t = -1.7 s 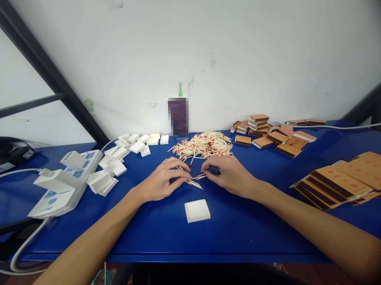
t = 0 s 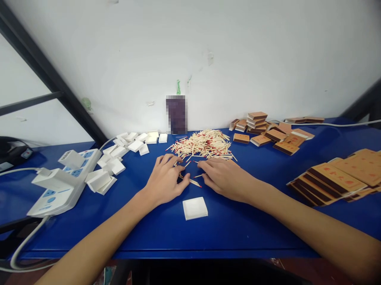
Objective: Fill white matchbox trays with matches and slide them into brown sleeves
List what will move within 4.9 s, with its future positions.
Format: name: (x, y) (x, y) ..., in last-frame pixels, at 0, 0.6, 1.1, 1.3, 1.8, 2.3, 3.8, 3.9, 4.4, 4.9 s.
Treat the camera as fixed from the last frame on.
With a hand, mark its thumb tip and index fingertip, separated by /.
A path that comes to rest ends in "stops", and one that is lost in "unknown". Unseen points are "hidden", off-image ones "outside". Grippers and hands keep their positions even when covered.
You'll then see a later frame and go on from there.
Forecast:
bunch of red-tipped matches: (198, 176) (197, 167) (199, 170) (199, 170) (198, 172) stops
left hand: (189, 174)/(186, 172) (192, 188)/(198, 181) (189, 187)/(194, 177) (190, 191)/(195, 182) (189, 189)/(196, 185) (185, 181)/(189, 178) (178, 168)/(174, 176) (178, 169)/(174, 176) (181, 175)/(180, 179) (183, 178)/(188, 177)
right hand: (202, 174)/(200, 172) (203, 176)/(196, 177) (208, 172)/(203, 172) (205, 175)/(201, 174) (204, 173)/(197, 176) (202, 180)/(192, 182) (201, 176)/(199, 178) stops

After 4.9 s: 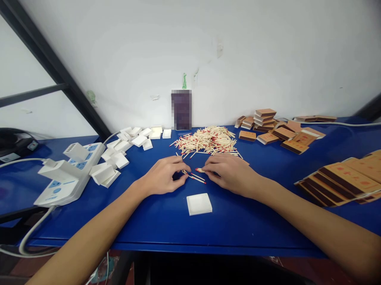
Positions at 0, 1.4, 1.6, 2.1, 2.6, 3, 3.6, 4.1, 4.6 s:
left hand: (187, 174)/(191, 173) (185, 184)/(183, 186) (184, 182)/(189, 183) (185, 175)/(186, 176) (189, 173)/(188, 176) (190, 173)/(189, 175) (177, 170)/(181, 170) (184, 176)/(189, 177) (190, 180)/(192, 180)
right hand: (207, 171)/(203, 174) (204, 182)/(198, 186) (203, 182)/(198, 186) (203, 181)/(201, 186) (205, 180)/(202, 182) (202, 181)/(203, 185) (202, 179)/(199, 183) (205, 177)/(200, 176) (205, 176)/(206, 181)

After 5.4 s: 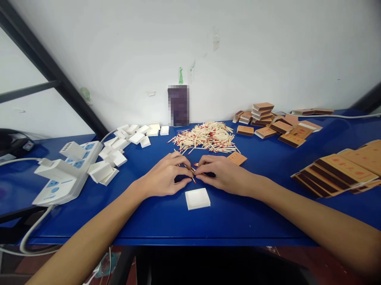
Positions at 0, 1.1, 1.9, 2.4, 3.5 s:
bunch of red-tipped matches: (196, 167) (201, 169) (201, 170) (201, 169) (196, 182)
left hand: (191, 180)/(194, 180) (183, 182)/(186, 184) (193, 169)/(192, 170) (184, 168)/(186, 168) (172, 167)/(174, 168)
right hand: (198, 176)/(195, 180) (210, 171)/(202, 173) (206, 171)/(199, 171) (202, 171)/(199, 173) (199, 185)/(196, 189)

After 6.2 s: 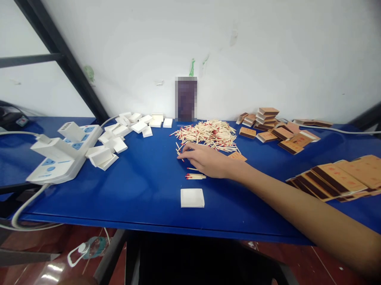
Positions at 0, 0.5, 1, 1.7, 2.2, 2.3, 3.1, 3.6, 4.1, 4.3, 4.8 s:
right hand: (190, 158)/(178, 160) (193, 162)/(188, 162) (200, 161)/(195, 164) (203, 153)/(194, 154) (200, 153)/(189, 156) (198, 155)/(190, 157) (198, 158)/(185, 161) (200, 158)/(197, 160) (198, 159)/(197, 162) (198, 160)/(198, 163) (198, 159)/(196, 158)

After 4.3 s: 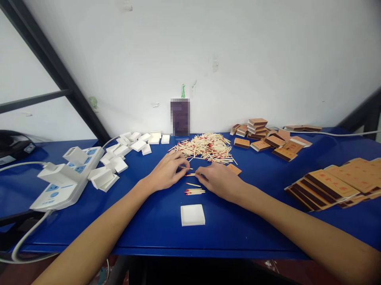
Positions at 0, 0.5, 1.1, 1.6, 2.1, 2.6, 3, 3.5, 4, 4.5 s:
left hand: (189, 167)/(189, 170) (182, 166)/(185, 167) (179, 170)/(174, 173) (182, 167)/(185, 166) (188, 170)/(185, 172) (190, 177)/(192, 176) (190, 176)/(191, 176) (190, 175)/(191, 177) (190, 177)/(192, 178) (181, 163)/(184, 158)
right hand: (197, 175)/(198, 178) (197, 174)/(195, 173) (197, 173)/(197, 176) (195, 177)/(192, 180) (197, 178)/(192, 173) (196, 175)/(194, 177) (201, 176)/(193, 171) (193, 194)/(193, 189) (200, 171)/(197, 173) (202, 163)/(201, 164)

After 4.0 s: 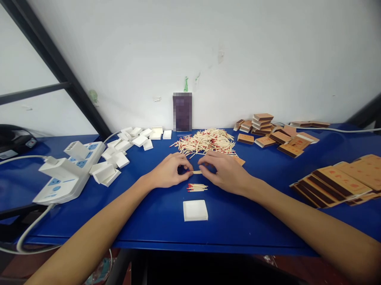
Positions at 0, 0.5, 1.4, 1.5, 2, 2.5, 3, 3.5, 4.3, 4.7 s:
left hand: (192, 173)/(194, 174) (183, 159)/(186, 154) (185, 162)/(188, 160) (185, 161)/(187, 160) (184, 161)/(186, 160) (186, 166)/(191, 166) (183, 165)/(196, 166) (181, 158)/(187, 156) (181, 157)/(187, 156) (181, 160)/(192, 159)
right hand: (202, 167)/(199, 168) (205, 159)/(203, 160) (200, 160)/(195, 162) (199, 160)/(196, 162) (199, 160)/(195, 159) (198, 160)/(198, 160) (201, 158)/(204, 158) (195, 159)/(195, 162) (195, 161)/(195, 163) (197, 164)/(197, 166)

